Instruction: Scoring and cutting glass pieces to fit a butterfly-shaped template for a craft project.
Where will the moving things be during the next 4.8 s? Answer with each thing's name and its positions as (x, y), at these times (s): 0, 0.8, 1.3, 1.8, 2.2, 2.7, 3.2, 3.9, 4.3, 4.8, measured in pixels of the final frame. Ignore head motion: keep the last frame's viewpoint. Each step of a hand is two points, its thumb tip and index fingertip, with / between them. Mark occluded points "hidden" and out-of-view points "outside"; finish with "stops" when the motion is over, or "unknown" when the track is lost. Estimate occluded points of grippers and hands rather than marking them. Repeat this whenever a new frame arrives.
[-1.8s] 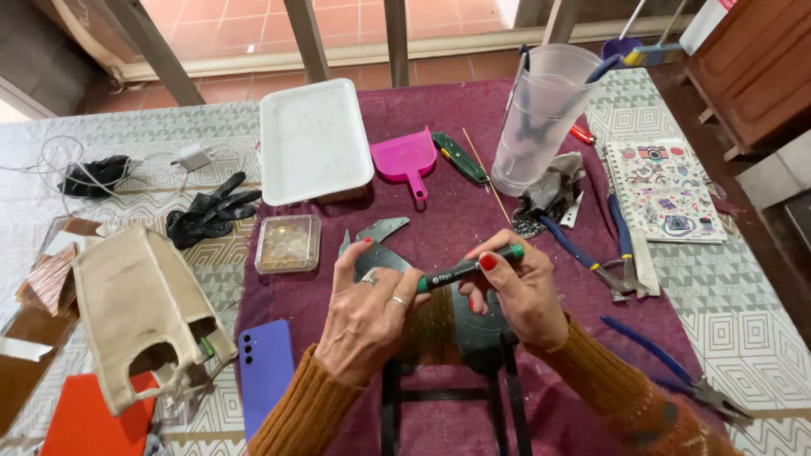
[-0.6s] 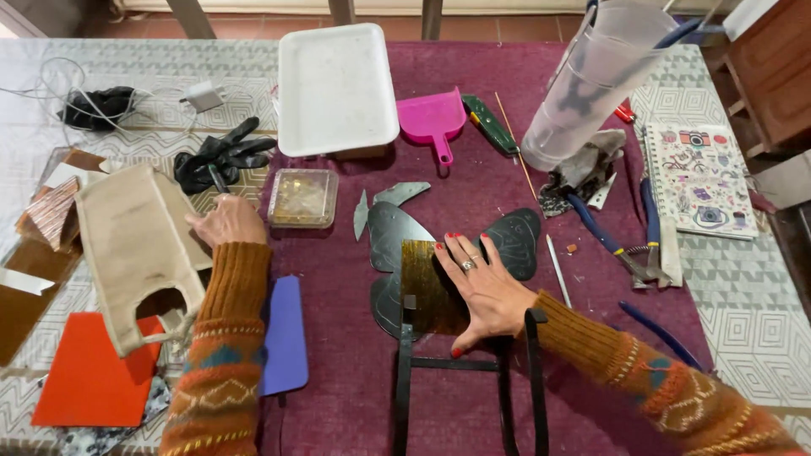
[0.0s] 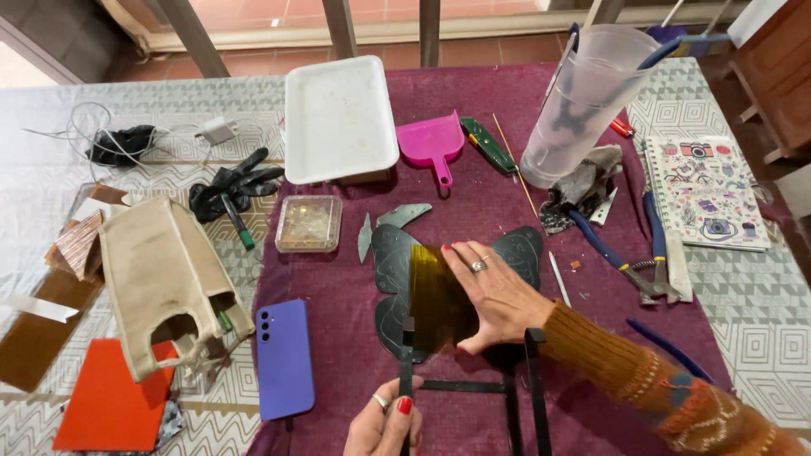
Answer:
black metal butterfly stand: (459, 310) (356, 178) (339, 96) (342, 92) (353, 99) (364, 92) (377, 83) stops
amber glass sheet: (441, 299) (588, 228) (480, 299) (447, 282) (490, 277) stops
tall translucent plastic cup: (583, 108) (583, 108) (583, 108) (583, 108) (583, 108) (583, 108) (583, 108) (586, 98) (579, 113) (562, 96)
blue-handled wheeled glass nippers: (589, 95) (589, 95) (589, 95) (589, 95) (589, 95) (589, 95) (589, 95) (609, 87) (607, 115) (586, 91)
left hand: (409, 397)/(421, 385) (248, 282)/(279, 278) (262, 104)/(282, 108) (270, 89)/(286, 93) (278, 93)/(291, 102) unknown
right hand: (463, 345)/(449, 246) (569, 286)/(634, 193) (482, 356)/(509, 254) (461, 330)/(453, 235) (480, 291)/(469, 222) (701, 170)/(690, 159) (674, 183)/(693, 143) (629, 113)/(658, 86) (619, 138)/(643, 116) (629, 71)/(636, 52)

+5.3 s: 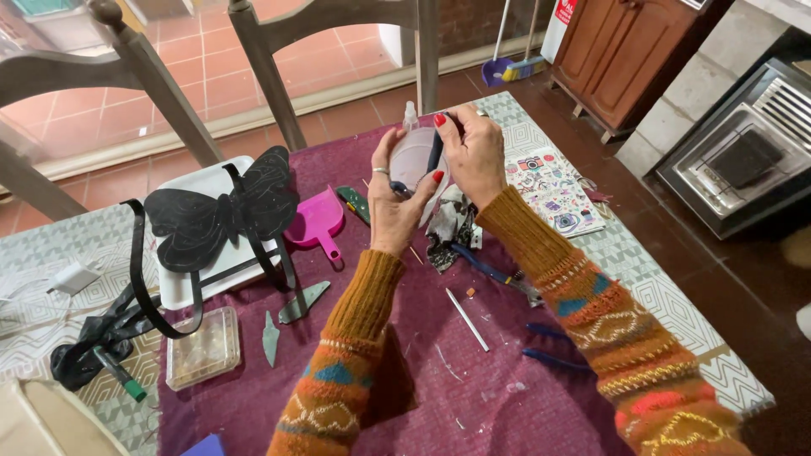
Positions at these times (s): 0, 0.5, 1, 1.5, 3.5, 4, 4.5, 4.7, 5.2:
tall translucent plastic cup: (416, 171) (431, 213) (432, 240) (427, 224) hidden hidden hidden hidden outside
blue-handled wheeled glass nippers: (428, 165) (543, 163) (501, 225) (426, 141) stops
pen-style glass cutter: hidden (421, 215) hidden hidden hidden hidden hidden outside outside
left hand: (439, 178)/(397, 130) (451, 242)/(413, 178) (439, 278)/(434, 230) (438, 273)/(443, 229) unknown
right hand: (438, 117)/(444, 120) (638, 90)/(608, 97) (559, 219)/(552, 212) (456, 267)/(456, 262) unknown

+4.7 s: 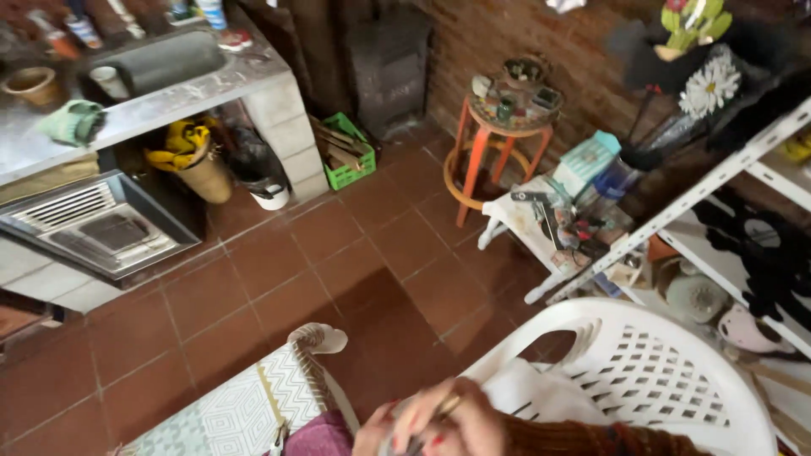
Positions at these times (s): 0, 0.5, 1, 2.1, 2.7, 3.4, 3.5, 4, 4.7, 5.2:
tall translucent plastic cup: hidden (394, 370) (496, 401) (657, 452) outside outside outside outside outside outside
pen-style glass cutter: (424, 428) (435, 397) (585, 425) (735, 430) outside outside outside outside outside outside
yellow oil bottle: (798, 147) (798, 147) (798, 147) outside hidden hidden hidden outside outside outside
left hand: (385, 442)/(391, 426) (445, 444)/(442, 368) outside/(628, 423) outside/(760, 407) outside/(349, 443) unknown
right hand: (450, 399)/(450, 389) (466, 432)/(461, 428) outside outside (423, 450)/(389, 454) outside outside outside outside outside

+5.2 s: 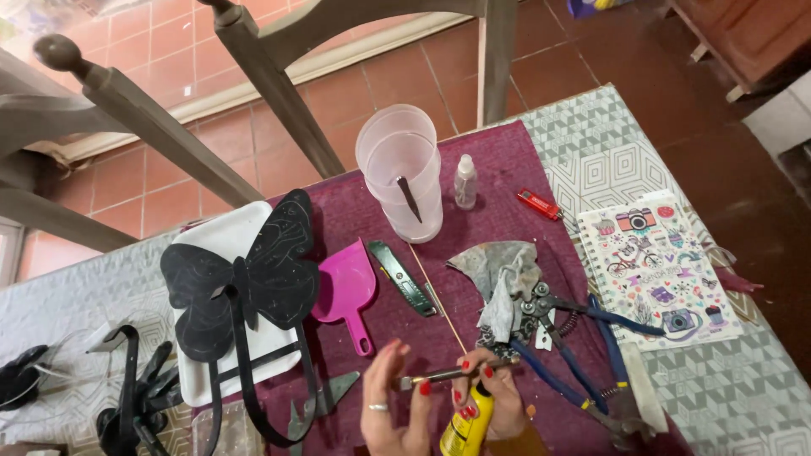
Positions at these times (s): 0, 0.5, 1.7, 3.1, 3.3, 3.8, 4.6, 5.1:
pen-style glass cutter: (450, 374) (448, 359) outside outside outside outside outside outside
yellow oil bottle: (466, 424) (443, 431) outside outside outside (488, 436) outside outside
small brass cutter cap: hidden (510, 366) outside outside outside outside outside outside
left hand: (422, 380)/(387, 345) (451, 429)/(418, 384) outside outside outside outside outside outside
right hand: (488, 371)/(468, 370) (479, 369)/(459, 350) outside outside outside (476, 454)/(496, 422) outside outside

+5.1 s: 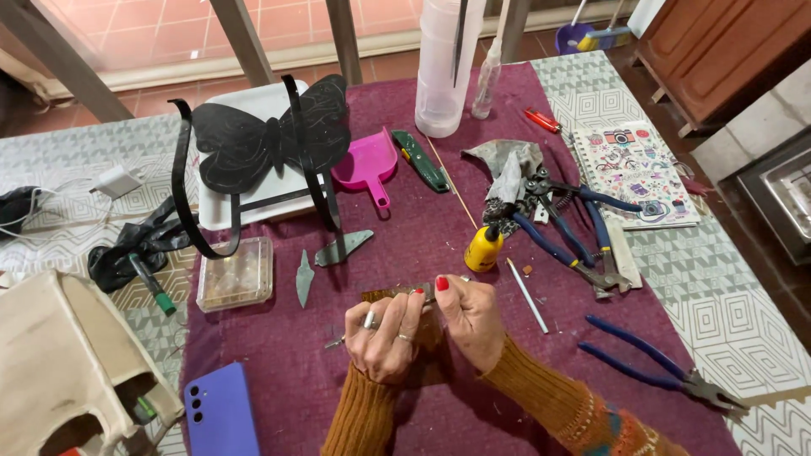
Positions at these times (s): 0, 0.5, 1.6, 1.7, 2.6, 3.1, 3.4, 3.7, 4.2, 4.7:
right hand: (439, 280)/(448, 304) (438, 294)/(437, 289) (437, 295)/(429, 277) (438, 287)/(433, 283) (440, 284)/(434, 283) (444, 295)/(429, 265) (442, 281)/(441, 289) (444, 294)/(434, 286) (438, 286)/(436, 293) (450, 302)/(434, 282)

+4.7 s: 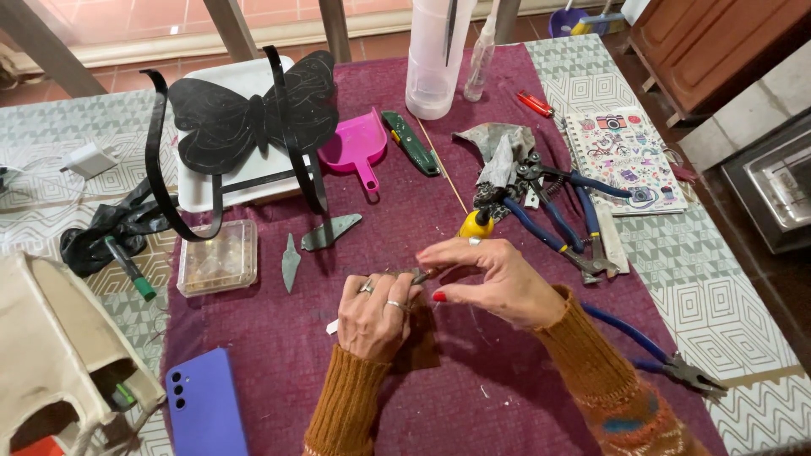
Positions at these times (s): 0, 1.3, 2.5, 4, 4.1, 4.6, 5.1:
pen-style glass cutter: (381, 298) (365, 285) (460, 250) (469, 252) stops
yellow oil bottle: (476, 227) (470, 233) (591, 124) (563, 169) stops
small brass cutter cap: (428, 270) (468, 283) stops
left hand: (418, 285)/(410, 275) (392, 284)/(395, 264) (455, 250)/(461, 235) (473, 259)/(470, 244) stops
right hand: (442, 288)/(426, 267) (464, 253)/(493, 236) (594, 137)/(591, 127) (547, 160)/(547, 158) (545, 156)/(546, 157) (529, 162)/(539, 159) (531, 162)/(540, 160)

